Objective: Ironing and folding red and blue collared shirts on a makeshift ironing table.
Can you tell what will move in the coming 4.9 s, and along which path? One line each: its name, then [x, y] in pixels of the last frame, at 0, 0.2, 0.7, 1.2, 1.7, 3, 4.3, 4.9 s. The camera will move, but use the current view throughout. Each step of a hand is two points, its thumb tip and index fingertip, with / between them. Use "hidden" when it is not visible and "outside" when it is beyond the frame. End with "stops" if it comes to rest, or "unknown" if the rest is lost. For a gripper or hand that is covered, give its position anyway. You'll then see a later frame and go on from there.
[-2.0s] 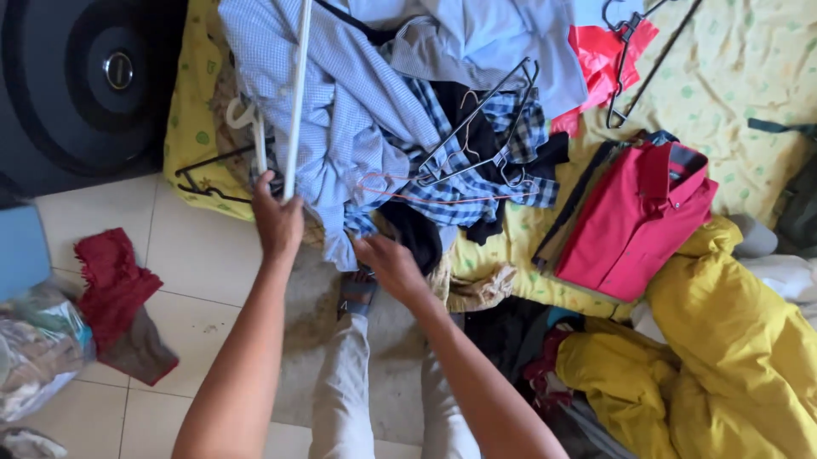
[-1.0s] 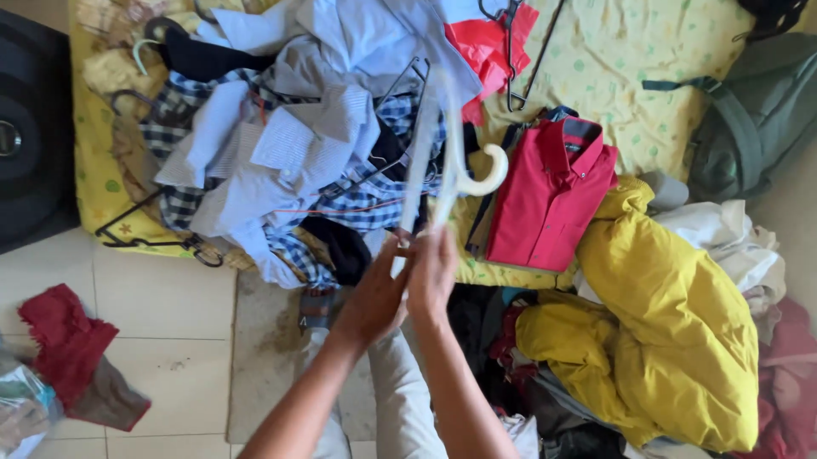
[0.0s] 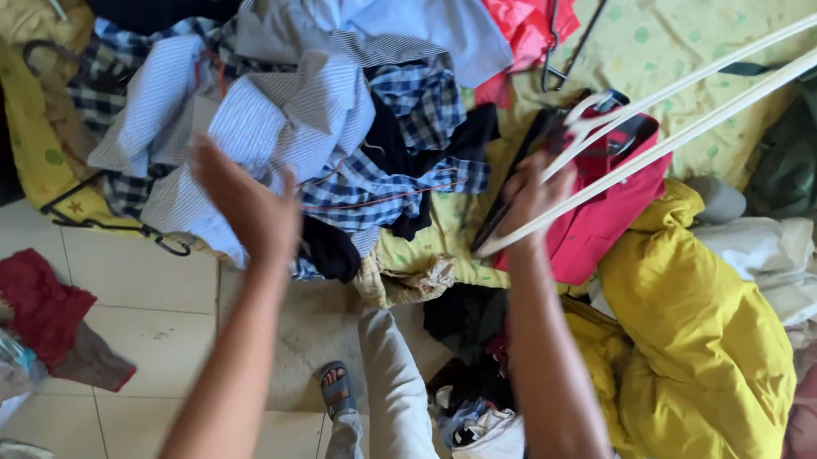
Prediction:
white plastic hanger: [651, 128] [635, 79] outside stops
light blue checked collared shirt: [255, 128] [250, 97] [375, 191] [453, 277] [498, 389] [495, 357] [457, 272] [497, 240]
orange wire hanger: [220, 79] [216, 47] [399, 272] [357, 289] hidden [489, 307] [403, 172] [454, 154]
thin black hanger: [517, 172] [547, 101] outside stops
left hand: [303, 173]/[240, 146] [273, 132]/[240, 106] [453, 330]/[470, 318] [410, 333]/[422, 319] [470, 359]/[480, 338] [488, 362]/[470, 352] [439, 262]/[451, 232] [471, 236]/[471, 220]
right hand: [535, 155]/[538, 161] [623, 125]/[608, 128] [438, 257]/[443, 239] [433, 342]/[428, 299] [539, 380]/[543, 360] [509, 311]/[505, 299] [454, 253]/[453, 252] [485, 236]/[478, 230]

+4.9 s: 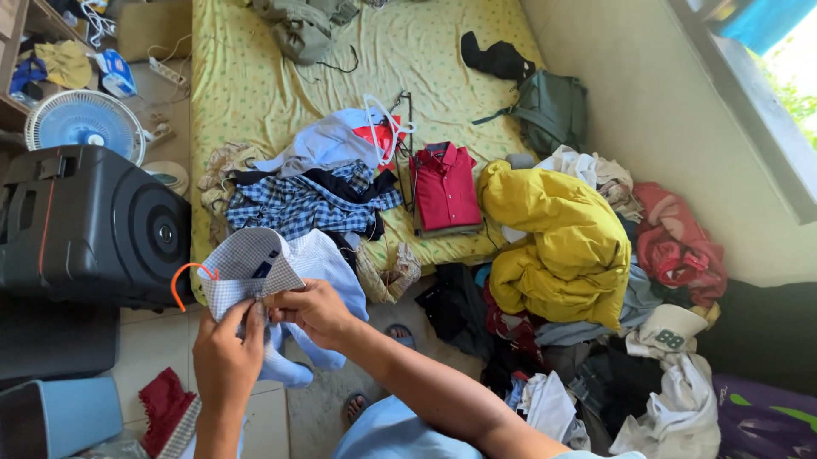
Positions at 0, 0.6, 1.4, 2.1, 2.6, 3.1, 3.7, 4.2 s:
light blue checked collared shirt: [281, 293] [280, 318] [303, 267] [292, 296] [271, 314] [274, 342] [335, 362] [342, 402]
orange wire hanger: [192, 272] [209, 255] [200, 240] [207, 242] [173, 262] [157, 293] [219, 291] [256, 289]
left hand: [256, 307]/[249, 297] [267, 301]/[256, 299] [270, 293]/[258, 278] [258, 298]/[249, 291] [247, 316]/[235, 305] [247, 330]/[238, 326] [308, 350]/[302, 341] [322, 384]/[312, 377]
right hand: [274, 297]/[268, 298] [277, 294]/[272, 289] [278, 291]/[277, 289] [271, 296]/[274, 287] [252, 310]/[257, 296] [262, 327]/[259, 320] [312, 349]/[310, 335] [363, 353]/[358, 343]

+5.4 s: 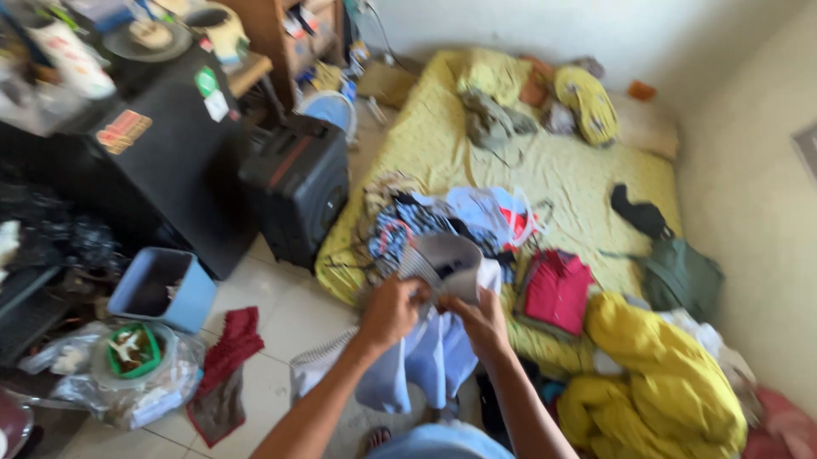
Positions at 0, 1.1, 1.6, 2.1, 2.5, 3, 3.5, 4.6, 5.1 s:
light blue checked collared shirt: [421, 325] [447, 309] [382, 297] [412, 297] [428, 309] [386, 288] [414, 270] [475, 290] outside
orange wire hanger: [397, 229] [409, 292] [408, 276] [429, 297] [453, 283] [430, 221] [415, 242] hidden hidden
left hand: [427, 299]/[429, 297] [448, 314]/[438, 319] [358, 299]/[354, 298] [387, 279]/[374, 290] [405, 282]/[398, 286] [330, 277]/[324, 289] [382, 273]/[380, 263] [485, 259]/[494, 264] [538, 424]/[555, 433]
right hand: [449, 301]/[446, 296] [468, 281]/[493, 244] [411, 270]/[404, 272] [449, 281]/[448, 279] [482, 235]/[501, 245] [523, 218]/[519, 237] [440, 268]/[431, 270] [506, 337]/[517, 329] outside

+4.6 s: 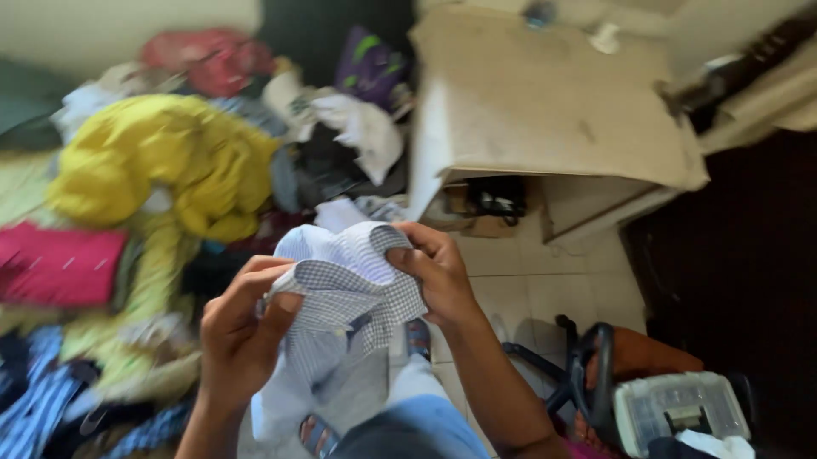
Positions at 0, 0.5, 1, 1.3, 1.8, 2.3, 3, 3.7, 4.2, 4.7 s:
light blue checked collared shirt: [338, 300] [524, 272] [587, 167] [552, 201] [540, 202] [538, 205] [675, 211] [663, 202] [672, 170] [545, 135]
left hand: [295, 293]/[299, 273] [499, 247]/[503, 230] [558, 107]/[543, 101] [523, 155]/[511, 159] [489, 147]/[498, 158] [494, 142]/[497, 148] [590, 178]/[591, 182] [539, 159]/[541, 160] [616, 72]/[610, 69] [501, 63]/[489, 49]
right hand: [391, 255]/[375, 237] [613, 266]/[606, 246] [704, 108]/[689, 108] [665, 203]/[656, 204] [615, 170]/[623, 172] [636, 182]/[632, 182] [743, 172]/[742, 173] outside outside [681, 109]/[679, 119]

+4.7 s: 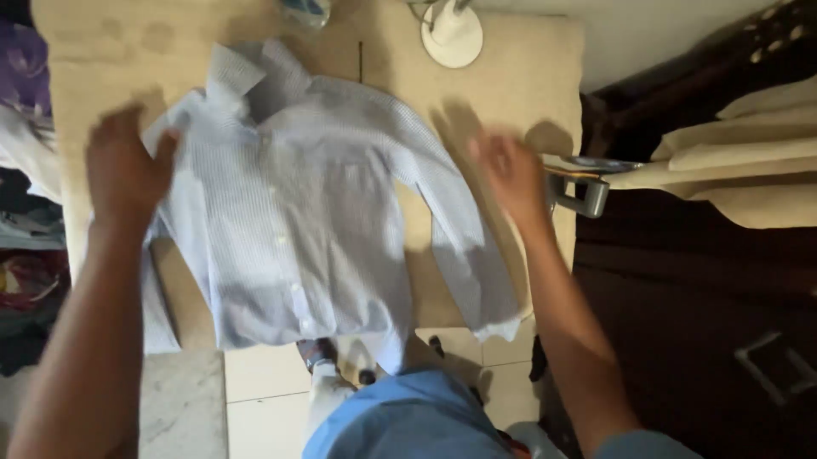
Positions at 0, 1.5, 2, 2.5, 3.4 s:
light blue checked collared shirt: [300, 210] [177, 428] [227, 279] [215, 291] [228, 290]
right hand: [472, 147]/[481, 147] [558, 310]/[567, 304] [542, 238]/[546, 239] [533, 263]/[535, 265] [542, 232]/[559, 233]

